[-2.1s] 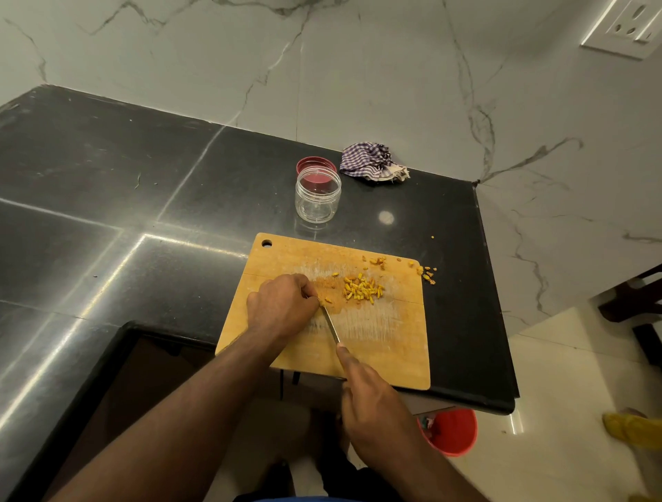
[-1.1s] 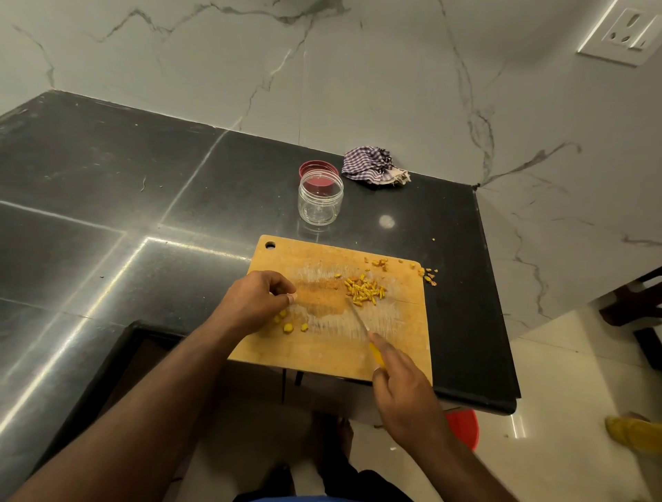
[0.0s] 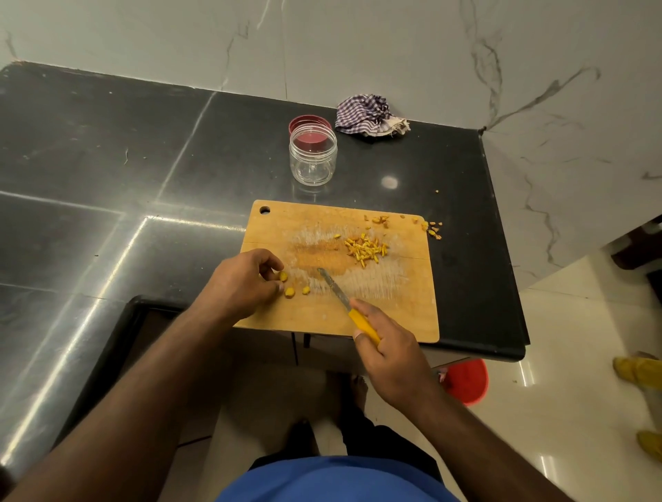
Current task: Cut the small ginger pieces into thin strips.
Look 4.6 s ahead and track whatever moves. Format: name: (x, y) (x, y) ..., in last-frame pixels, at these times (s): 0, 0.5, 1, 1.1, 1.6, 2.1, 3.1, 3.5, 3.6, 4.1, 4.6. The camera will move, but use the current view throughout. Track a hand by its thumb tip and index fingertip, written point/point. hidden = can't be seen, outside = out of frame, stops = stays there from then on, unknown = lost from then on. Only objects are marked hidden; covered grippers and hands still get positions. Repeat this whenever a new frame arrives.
yellow-handled knife: (349, 307) (347, 305) (366, 299) (368, 296) (368, 287) (354, 287) (333, 285) (340, 285) (334, 282) (338, 294) (331, 281)
small ginger piece: (283, 276) (284, 258) (299, 260) (302, 260) (315, 261) stops
left hand: (283, 280)/(282, 264) (286, 255)/(294, 253) (314, 252)/(319, 250) (312, 252)/(318, 249) (317, 259)/(315, 252) (315, 260)/(312, 253) (314, 257)/(311, 261) stops
right hand: (358, 328)/(352, 296) (358, 326)/(352, 293) (376, 318)/(370, 288) (377, 313)/(375, 282) (377, 309)/(370, 281) (360, 310)/(355, 274) (341, 318)/(331, 280) (345, 315)/(339, 277) (340, 313)/(333, 276) (345, 327)/(336, 289) (339, 311)/(331, 274)

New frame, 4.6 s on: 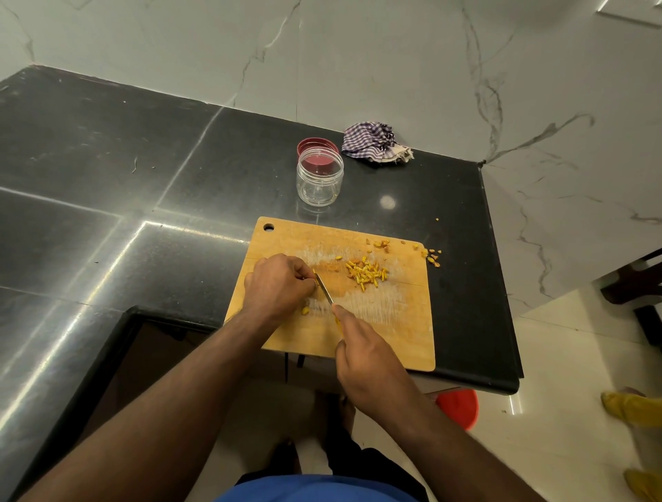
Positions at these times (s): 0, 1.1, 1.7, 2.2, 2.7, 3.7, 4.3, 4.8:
yellow-handled knife: (332, 304) (333, 312) (332, 315) (356, 303) (351, 298) (354, 308) (339, 316) (316, 313)
small ginger piece: hidden hidden (283, 297) (283, 297) (284, 296) (299, 283) (298, 277) (302, 281)
left hand: (312, 280)/(314, 281) (313, 276)/(311, 280) (281, 271)/(292, 268) (272, 285)/(288, 280) (280, 295)/(289, 290) (293, 277)/(295, 277) (290, 270)/(297, 269) (277, 276)/(279, 277)
right hand: (338, 335)/(331, 297) (342, 345)/(335, 307) (346, 342)/(340, 304) (360, 324)/(356, 288) (353, 323)/(347, 288) (363, 333)/(357, 299) (346, 339)/(340, 303) (324, 335)/(315, 300)

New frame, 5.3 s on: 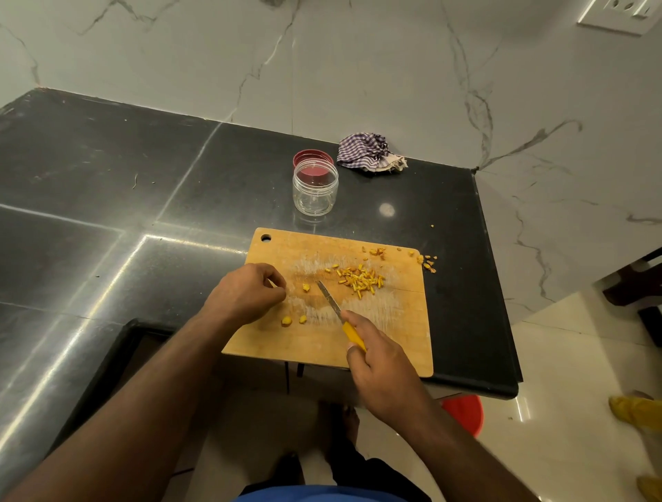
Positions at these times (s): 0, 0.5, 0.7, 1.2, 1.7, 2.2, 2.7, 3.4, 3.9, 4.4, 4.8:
yellow-handled knife: (341, 317) (343, 317) (336, 316) (325, 313) (328, 314) (328, 322) (323, 313) (331, 317) (328, 324) (327, 325) (335, 328)
left hand: (285, 285)/(285, 281) (312, 288)/(307, 284) (312, 290)/(307, 287) (311, 287)/(307, 288) (307, 286)/(306, 285) (307, 284)/(305, 289) (305, 284)/(304, 290) (305, 287)/(303, 292) (308, 285)/(302, 291) (274, 280)/(286, 274) (276, 289)/(279, 280)
right hand: (350, 340)/(343, 305) (349, 340)/(344, 303) (343, 340)/(336, 304) (331, 344)/(325, 307) (331, 339)/(328, 301) (336, 351)/(329, 313) (328, 335)/(322, 300) (337, 343)/(331, 305) (335, 356)/(328, 316) (341, 352)/(334, 313) (350, 352)/(341, 315)

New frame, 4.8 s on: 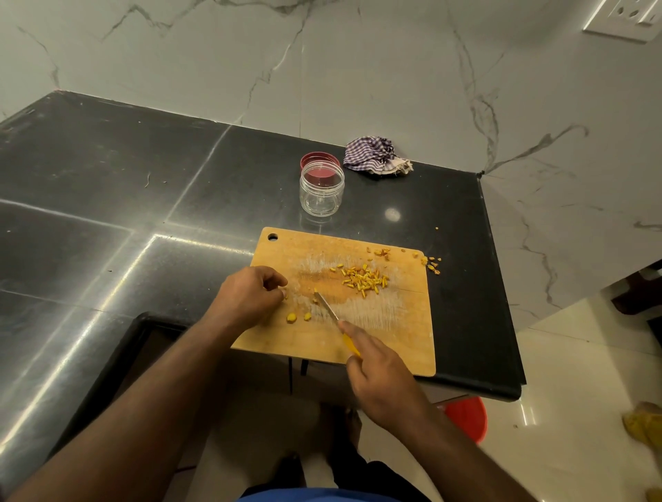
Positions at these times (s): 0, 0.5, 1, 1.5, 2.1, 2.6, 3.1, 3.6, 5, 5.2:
yellow-handled knife: (339, 325) (347, 331) (345, 325) (356, 322) (355, 321) (345, 323) (338, 315) (352, 318) (320, 315) (314, 311)
small ginger piece: (283, 292) (287, 289) (290, 286) hidden hidden (319, 296) (317, 297) hidden hidden hidden
left hand: (282, 286)/(284, 278) (280, 288)/(281, 285) (286, 281)/(291, 277) (312, 284)/(316, 281) (320, 293)/(316, 289) (317, 289)/(317, 290) (316, 287)/(312, 293) (313, 288)/(314, 293) (278, 299)/(276, 296) (274, 293)/(275, 285)
right hand: (354, 349)/(345, 312) (358, 350)/(344, 321) (361, 341)/(354, 310) (363, 341)/(357, 310) (363, 341)/(356, 310) (355, 346)/(347, 310) (351, 342)/(340, 307) (362, 346)/(353, 312) (329, 336)/(319, 302) (333, 328)/(326, 294)

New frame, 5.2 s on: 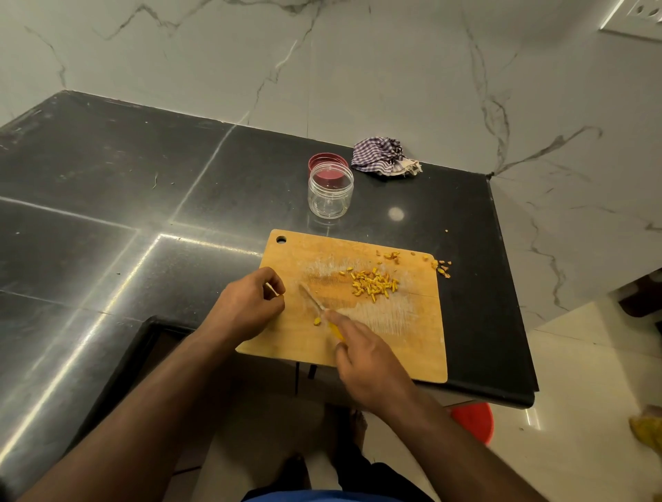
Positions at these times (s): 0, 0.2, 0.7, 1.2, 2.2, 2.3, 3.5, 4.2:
yellow-handled knife: (325, 316) (352, 316) (360, 323) (358, 325) (345, 323) (349, 330) (353, 325) (349, 335)
left hand: (284, 297)/(284, 289) (290, 292)/(292, 285) (326, 295)/(331, 287) (324, 296)/(324, 291) (325, 295)/(326, 296) stops
right hand: (344, 334)/(337, 299) (356, 344)/(347, 308) (368, 344)/(361, 312) (367, 346)/(360, 311) (349, 354)/(343, 316) (355, 362)/(348, 322) (358, 353)/(352, 314) (355, 364)/(348, 324)

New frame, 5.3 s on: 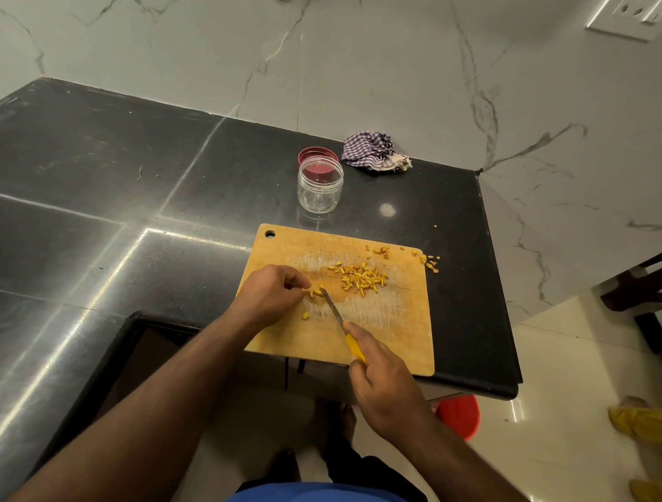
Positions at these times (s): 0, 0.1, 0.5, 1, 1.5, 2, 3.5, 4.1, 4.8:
yellow-handled knife: (343, 327) (337, 327) (346, 324) (351, 323) (355, 321) (368, 315) (332, 318) (337, 322) (344, 325)
small ginger piece: (305, 316) (305, 316) (305, 316) (306, 315) hidden hidden hidden (320, 296) (322, 296)
left hand: (301, 286)/(309, 284) (299, 286)/(307, 283) (305, 303)/(309, 301) (305, 311)/(308, 311) (306, 313)/(314, 310) (317, 289)/(322, 286) (315, 288)/(317, 290) stops
right hand: (352, 353)/(345, 316) (347, 354)/(339, 318) (355, 350)/(347, 313) (361, 346)/(353, 311) (365, 347)/(357, 312) (376, 337)/(370, 303) (336, 350)/(333, 309) (341, 348)/(337, 309) (352, 354)/(347, 314)

